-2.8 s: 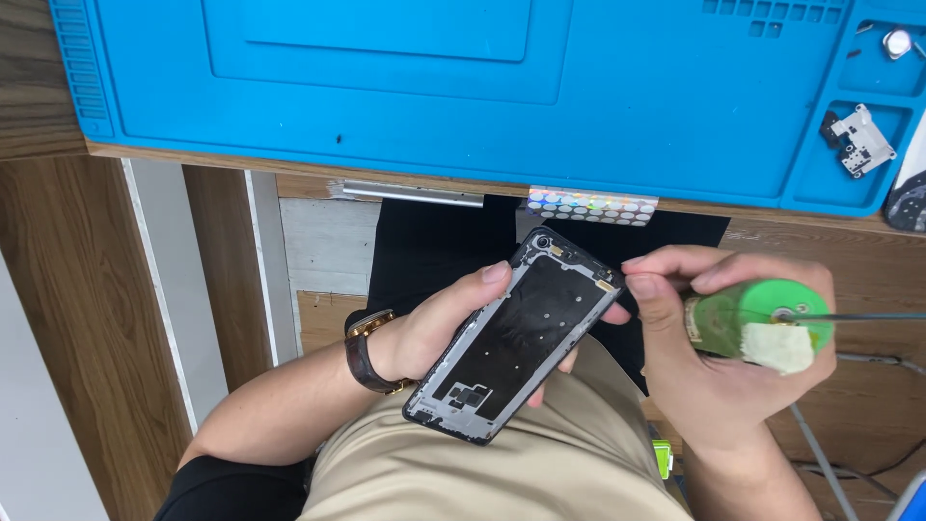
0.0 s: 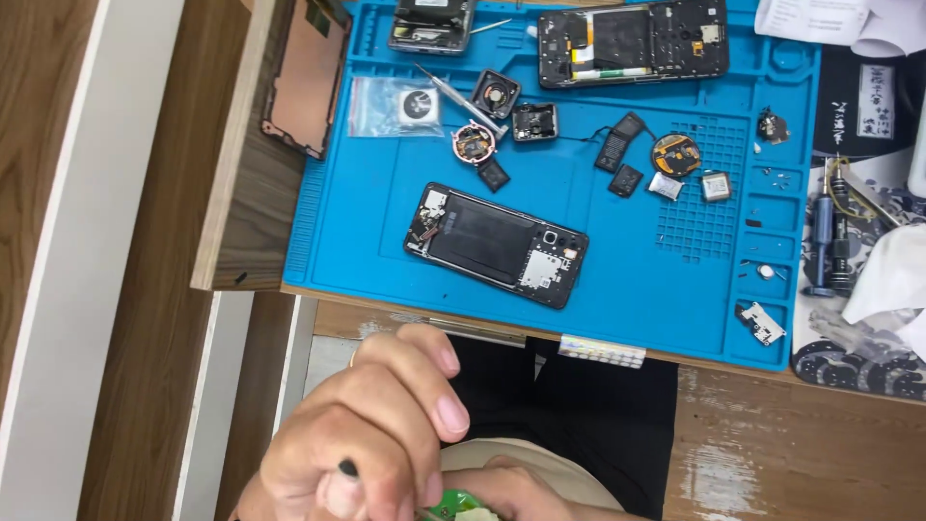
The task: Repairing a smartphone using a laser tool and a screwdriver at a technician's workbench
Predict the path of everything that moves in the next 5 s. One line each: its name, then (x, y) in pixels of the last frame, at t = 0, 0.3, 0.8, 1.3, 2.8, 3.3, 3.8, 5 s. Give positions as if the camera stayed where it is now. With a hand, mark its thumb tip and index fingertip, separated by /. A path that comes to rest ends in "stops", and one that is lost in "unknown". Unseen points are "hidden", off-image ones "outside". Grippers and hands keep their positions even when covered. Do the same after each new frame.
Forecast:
green rotary tool with metal rod: (457, 508) (517, 491) (532, 442) (448, 471) (455, 386) (414, 406) (416, 405) (650, 444)
left hand: (364, 480)/(397, 516) (516, 443)/(519, 470) (550, 415)/(555, 456) (516, 494)/(478, 491) (481, 373)/(483, 394) (453, 363)/(458, 387) (461, 361)/(464, 384) (628, 430)/(630, 366)
right hand: outside/(427, 516) (482, 473)/(482, 493) (563, 483)/(533, 444) (559, 513)/(573, 518) unknown

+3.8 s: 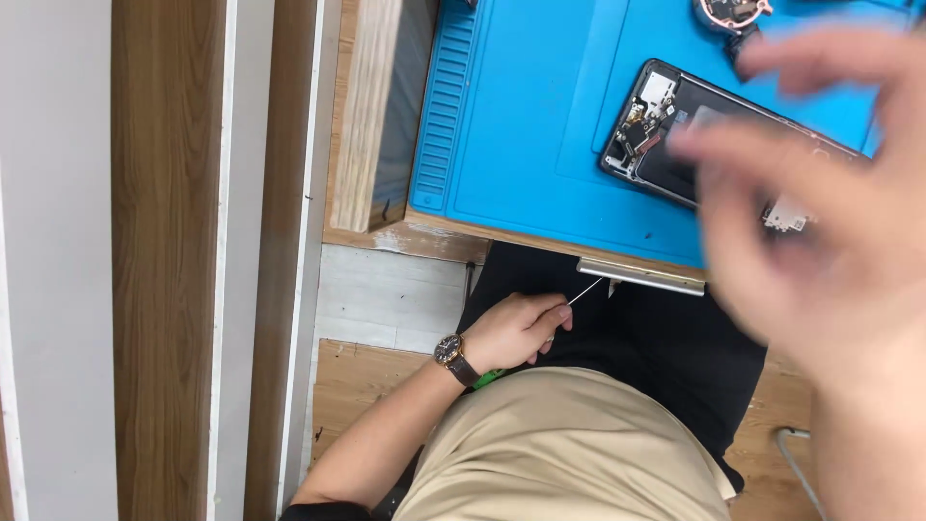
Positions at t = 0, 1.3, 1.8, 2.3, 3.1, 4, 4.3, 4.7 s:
black disassembled smartphone: (716, 145) (716, 145) hidden hidden (674, 311) (693, 311) stops
green rotary tool with metal rod: (509, 356) (822, 414) (743, 403) (756, 395) (798, 362) (771, 349) stops
left hand: (563, 309)/(564, 333) outside/(923, 361) unknown
right hand: (712, 189)/(663, 185) (733, 394)/(723, 383) (704, 398)/(714, 394) (725, 408)/(726, 373) (781, 371)/(781, 323) (747, 361)/(756, 328) (740, 365)/(751, 336) (741, 363)/(754, 335)

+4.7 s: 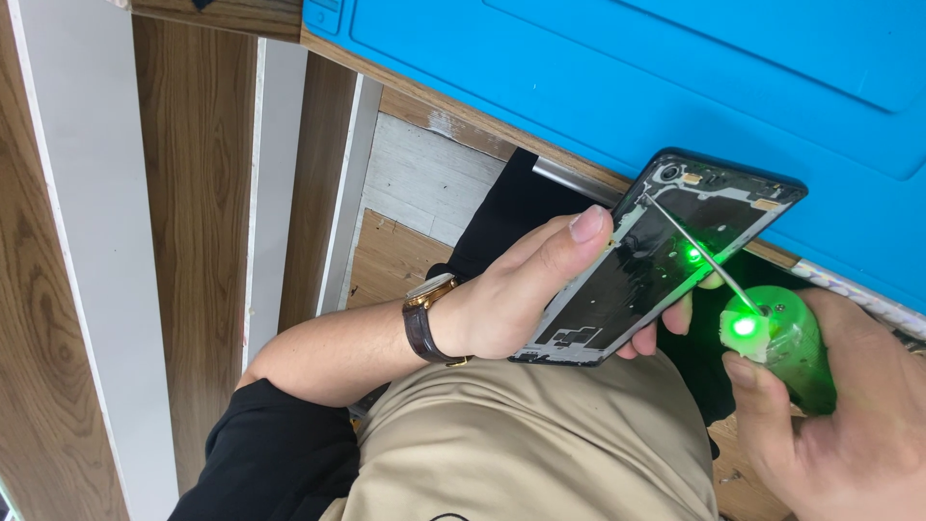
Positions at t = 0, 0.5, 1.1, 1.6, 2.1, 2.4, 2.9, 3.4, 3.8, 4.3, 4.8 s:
left hand: (600, 214)/(673, 318) (603, 223)/(671, 296) (604, 227)/(670, 292) (602, 216)/(671, 292) (598, 213)/(669, 314) (595, 210)/(669, 318) (597, 210)/(668, 317) (598, 217)/(668, 305) (598, 217)/(671, 285) (600, 217)/(669, 298) (599, 216)/(670, 296)
right hand: (725, 350)/(768, 325) (734, 352)/(772, 323) (737, 356)/(765, 330) (739, 350)/(771, 318) (735, 355)/(768, 323) (733, 353)/(770, 324) (739, 354)/(768, 326) stops

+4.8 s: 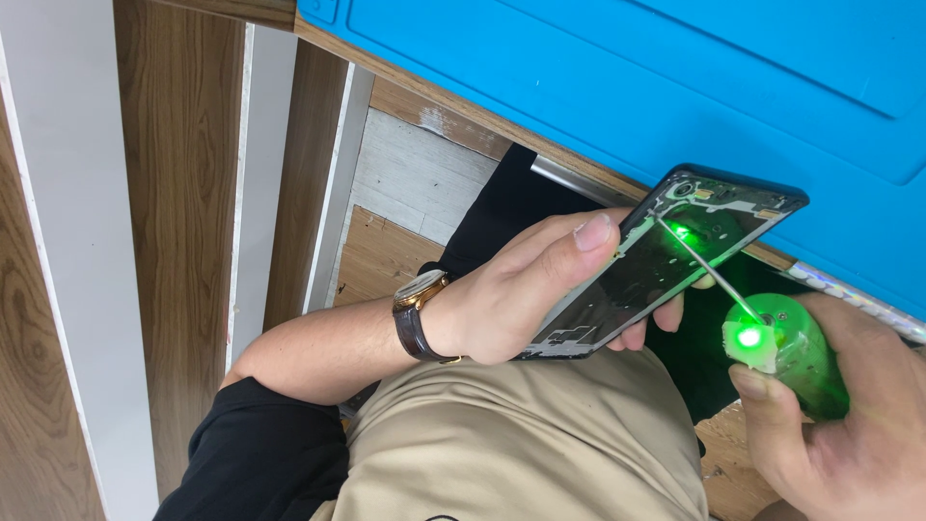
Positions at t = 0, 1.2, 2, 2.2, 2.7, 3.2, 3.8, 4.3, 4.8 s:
left hand: (608, 224)/(672, 303) (607, 216)/(674, 323) (604, 224)/(671, 316) (606, 218)/(669, 323) (607, 214)/(669, 322) (602, 219)/(671, 322) (601, 223)/(670, 298) (604, 223)/(667, 301) (602, 219)/(668, 288)
right hand: (736, 363)/(771, 316) (735, 355)/(771, 317) (741, 355)/(767, 322) (737, 353)/(769, 314) (736, 349)/(782, 308) (734, 351)/(785, 299) stops

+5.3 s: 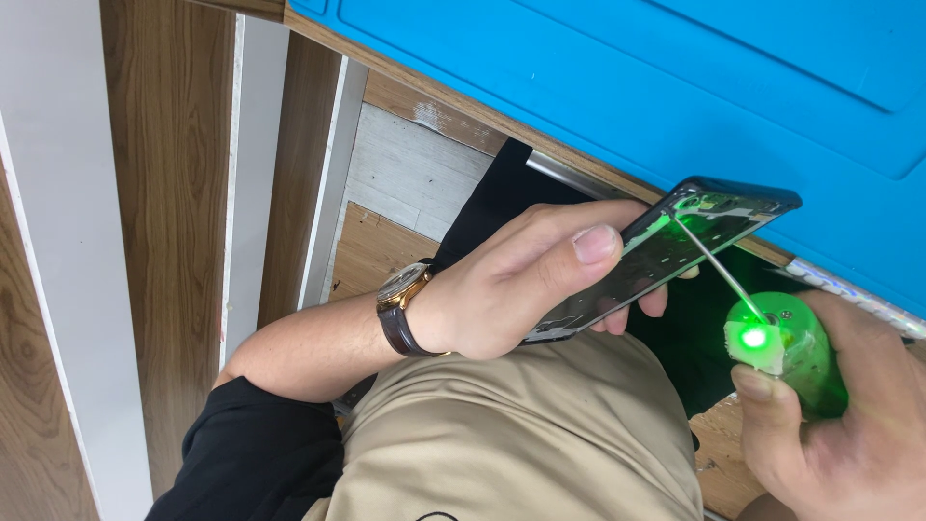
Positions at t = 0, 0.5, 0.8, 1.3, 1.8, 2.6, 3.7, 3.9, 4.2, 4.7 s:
green rotary tool with metal rod: (783, 350) (794, 351) (796, 357) (786, 352) (791, 349) (816, 375) (811, 365) stops
left hand: (611, 231)/(657, 286) (618, 234)/(678, 275) (614, 245)/(680, 272) (611, 231)/(666, 289) (611, 235)/(672, 280) (620, 252)/(687, 269) (602, 229)/(667, 303) (602, 227)/(665, 298) (603, 227)/(668, 299) (606, 234)/(667, 298)
right hand: (734, 362)/(773, 312) (744, 362)/(783, 309) (741, 365)/(774, 322) (745, 360)/(790, 302) (745, 361)/(796, 299) (762, 378)/(800, 339) (741, 365)/(778, 362) (750, 366)/(795, 328) (755, 371)/(822, 302) (739, 366)/(781, 366)

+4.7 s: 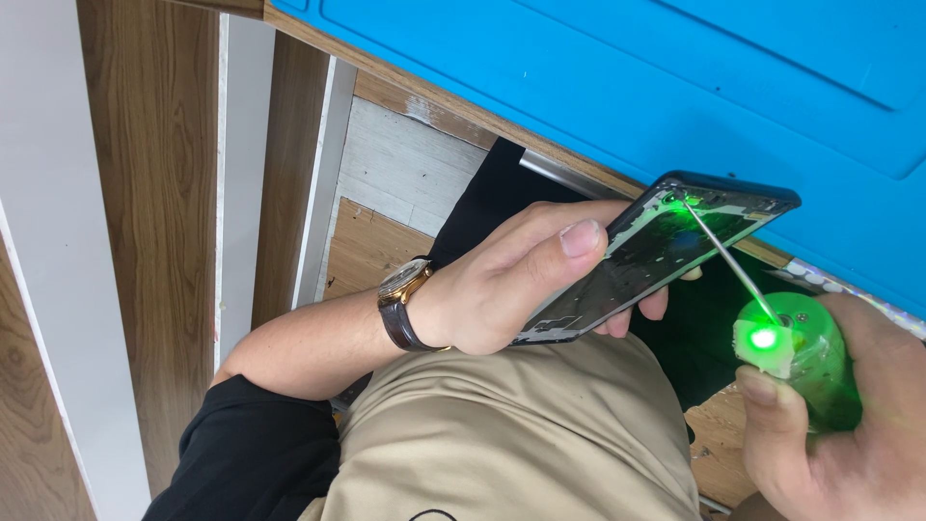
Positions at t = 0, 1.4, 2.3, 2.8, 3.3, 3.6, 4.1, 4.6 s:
black disassembled smartphone: (654, 259) (639, 281) (653, 365) (652, 338) (642, 297) (646, 297) stops
green rotary tool with metal rod: (796, 356) (881, 394) (816, 411) (826, 387) (826, 365) (829, 370) (831, 366) (844, 366)
left hand: (598, 229)/(657, 292) (600, 244)/(673, 307) (626, 322)/(662, 398) (633, 297)/(658, 382) (630, 250)/(651, 344) (635, 251)/(649, 338) (636, 247)/(650, 341) (639, 256)/(647, 335)
right hand: (728, 358)/(768, 357) (852, 433)/(874, 339) (788, 419)/(845, 366) (797, 397)/(846, 341) (794, 375)/(847, 317) (793, 374)/(858, 320) (797, 373)/(852, 318) (811, 376)/(863, 321)

